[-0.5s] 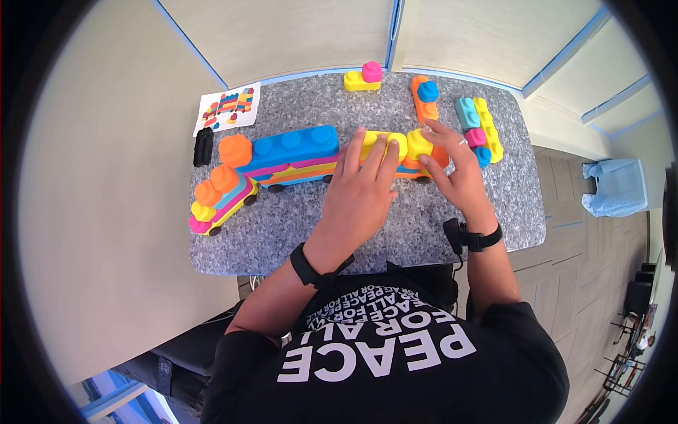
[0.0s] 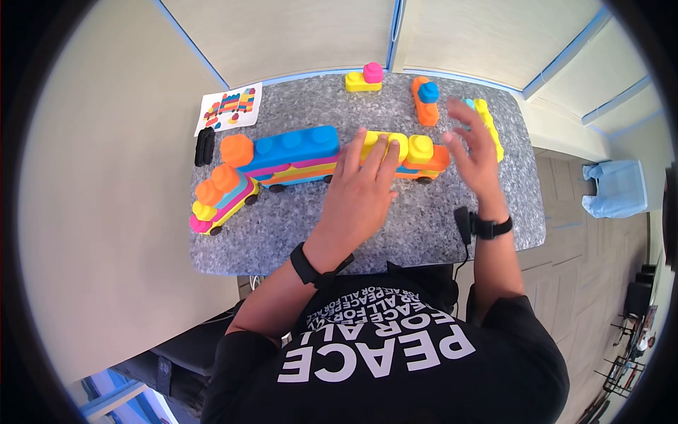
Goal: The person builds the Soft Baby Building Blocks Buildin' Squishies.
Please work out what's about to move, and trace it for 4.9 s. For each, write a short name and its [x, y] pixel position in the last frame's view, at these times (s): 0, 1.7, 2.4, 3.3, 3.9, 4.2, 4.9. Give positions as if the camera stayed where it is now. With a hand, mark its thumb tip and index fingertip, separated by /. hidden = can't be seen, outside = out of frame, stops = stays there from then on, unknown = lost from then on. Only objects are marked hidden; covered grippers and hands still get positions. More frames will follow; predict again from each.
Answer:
small blue one-stud block: hidden [474, 151] [444, 150] [454, 162] stops
long yellow four-stud block: [492, 129] [492, 129] [492, 129] [492, 129] [501, 109] [452, 104] [422, 139]
right hand: [440, 136]/[446, 107] [482, 157]/[483, 139] [448, 153]/[446, 137] [464, 147]/[471, 128] [504, 138]/[511, 126] [489, 135]/[486, 111] [441, 167]/[451, 124]

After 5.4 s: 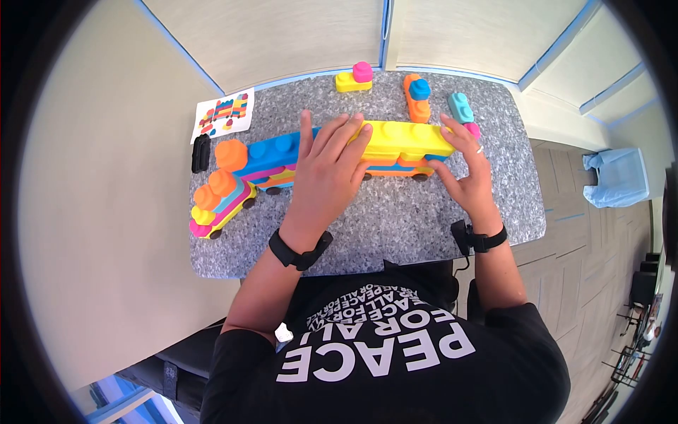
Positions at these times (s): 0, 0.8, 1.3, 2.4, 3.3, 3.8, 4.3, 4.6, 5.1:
light blue two-stud block: [460, 107] [460, 107] [460, 107] [408, 118] [408, 126] stops
small pink one-stud block: [471, 130] [471, 130] [471, 130] [471, 130] [471, 130] [471, 130] [471, 130] [468, 134] [450, 122]
right hand: [431, 162]/[440, 130] [433, 135]/[429, 123] [435, 136]/[430, 122] [429, 132]/[417, 110] [421, 149]/[409, 127] [413, 147]/[409, 116] [449, 124]/[455, 96] [467, 144]/[468, 123] [464, 135]/[462, 101]

